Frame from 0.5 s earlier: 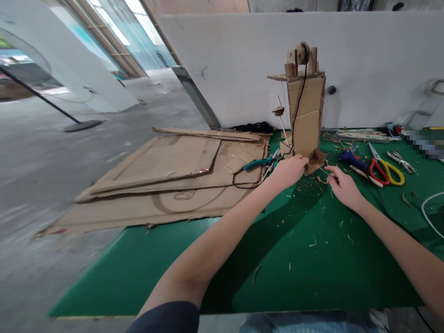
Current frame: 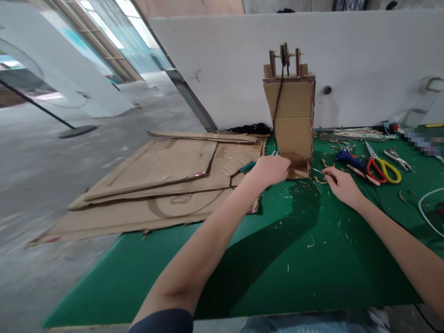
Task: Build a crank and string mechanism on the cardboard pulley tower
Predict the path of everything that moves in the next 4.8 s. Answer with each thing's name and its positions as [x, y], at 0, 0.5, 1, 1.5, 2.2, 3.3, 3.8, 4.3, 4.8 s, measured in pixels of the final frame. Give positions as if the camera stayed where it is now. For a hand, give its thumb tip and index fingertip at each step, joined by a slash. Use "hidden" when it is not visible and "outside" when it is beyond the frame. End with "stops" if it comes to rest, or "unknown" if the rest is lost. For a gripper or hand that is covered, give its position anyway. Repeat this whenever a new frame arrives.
cardboard pulley tower: [292, 116] [293, 115] [312, 114] [314, 115] [314, 114] [314, 112] [317, 113] stops
short thin wooden stick: [320, 172] [318, 170] [318, 174] [315, 174] [314, 175] [310, 174] [309, 172] [307, 174] [310, 171]
left hand: [284, 169]/[286, 171] [311, 175]/[311, 168] [307, 175]/[312, 170] [306, 174]/[309, 170] [305, 174]/[311, 174] [305, 174]/[311, 170] [304, 173]/[309, 170] [302, 174]/[308, 171] [305, 173]/[310, 168]
right hand: [327, 177]/[322, 174] [325, 175]/[318, 172] [324, 179]/[316, 174] [321, 179]/[315, 175] [320, 179]/[313, 175] [312, 176]/[312, 177] [316, 179]/[309, 177] [306, 175]/[309, 176] [314, 177]/[312, 178]

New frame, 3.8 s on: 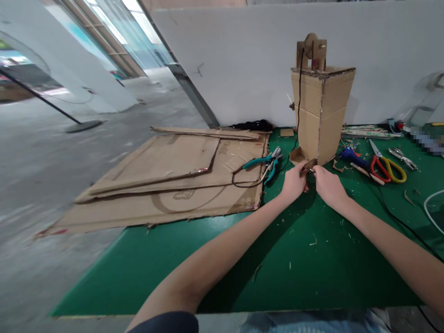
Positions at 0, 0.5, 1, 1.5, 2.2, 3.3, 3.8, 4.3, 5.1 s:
short thin wooden stick: [312, 170] [310, 172] [313, 169] [315, 170] [318, 171] [311, 167] [308, 165] stops
right hand: [319, 177]/[312, 175] [309, 172]/[312, 174] [317, 175]/[315, 176] [311, 167]/[308, 175] [320, 174]/[319, 178] [320, 175]/[314, 170] [318, 175]/[313, 170] stops

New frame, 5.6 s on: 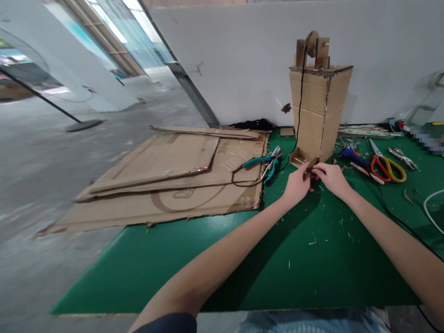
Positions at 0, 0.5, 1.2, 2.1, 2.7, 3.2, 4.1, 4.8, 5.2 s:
left hand: [308, 175]/[314, 163] [295, 166]/[294, 152] [289, 163]/[295, 161] [289, 159]/[291, 153] [290, 159]/[293, 156] stops

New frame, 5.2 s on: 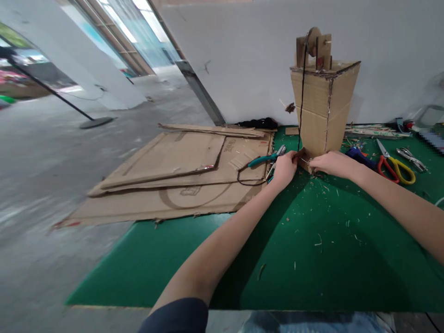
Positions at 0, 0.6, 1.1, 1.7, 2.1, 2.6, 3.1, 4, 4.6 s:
cardboard pulley tower: [323, 106] [323, 109] [320, 107] [315, 109] [313, 109] [315, 110] [315, 109] [316, 113] [320, 111]
short thin wooden stick: [305, 161] [305, 162] [315, 165] [322, 166] [323, 167] [324, 167] [326, 167] [328, 171] [331, 172]
left hand: [295, 158]/[299, 155] [295, 158]/[300, 155] [308, 167]/[310, 166] [313, 171]/[313, 170] [316, 171]/[315, 172] [313, 169]/[314, 170] [316, 170]/[316, 171] [315, 172]/[316, 174] [327, 176]/[328, 171]
right hand: [316, 170]/[313, 172] [316, 170]/[313, 172] [318, 172]/[313, 165] [325, 170]/[323, 161] [325, 173]/[322, 162] [332, 169]/[324, 163] [330, 169]/[326, 167] [332, 170]/[331, 178] [335, 172]/[333, 178]

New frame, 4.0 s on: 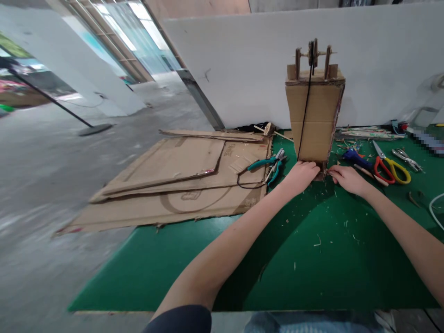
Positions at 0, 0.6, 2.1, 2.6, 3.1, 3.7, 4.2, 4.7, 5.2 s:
cardboard pulley tower: [314, 117] [318, 115] [317, 115] [319, 113] [319, 113] [305, 114] [318, 114] [319, 114] [312, 114]
short thin wooden stick: [327, 172] [330, 173] [299, 177] [302, 174] [303, 172] [307, 171] stops
left hand: [314, 174]/[315, 175] [326, 177]/[327, 172] [294, 179]/[290, 187] [300, 175]/[300, 182] [299, 174]/[299, 183] [303, 174]/[302, 178] [307, 173]/[307, 176] [311, 168]/[310, 177] [308, 169]/[311, 174]
right hand: [331, 172]/[330, 180] [333, 173]/[331, 179] [305, 174]/[303, 172] [309, 174]/[307, 173] [309, 174]/[307, 172] [312, 173]/[304, 169] [314, 172]/[307, 168] [315, 171]/[306, 167] [315, 168]/[309, 166]

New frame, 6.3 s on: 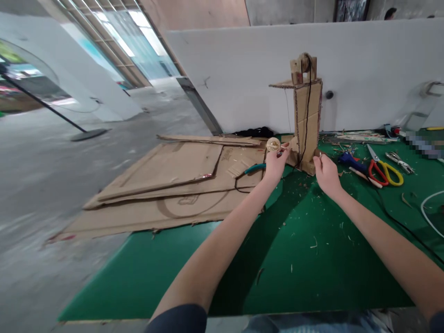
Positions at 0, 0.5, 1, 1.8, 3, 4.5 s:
long wooden stick with cardboard disc: [282, 148] [253, 104] [297, 185] [299, 192] [299, 195] [300, 197]
short thin wooden stick: [321, 156] [315, 163] [320, 173] [312, 174] [314, 181] [312, 179]
left hand: [288, 149]/[290, 147] [263, 117]/[273, 125] [300, 184]/[300, 195] [300, 190]/[303, 200] [302, 192]/[303, 203] [303, 194]/[303, 203]
right hand: [315, 156]/[320, 168] [315, 164]/[318, 173] [324, 181]/[315, 174] [317, 182]/[311, 179] [316, 185]/[314, 187] [316, 183]/[314, 184]

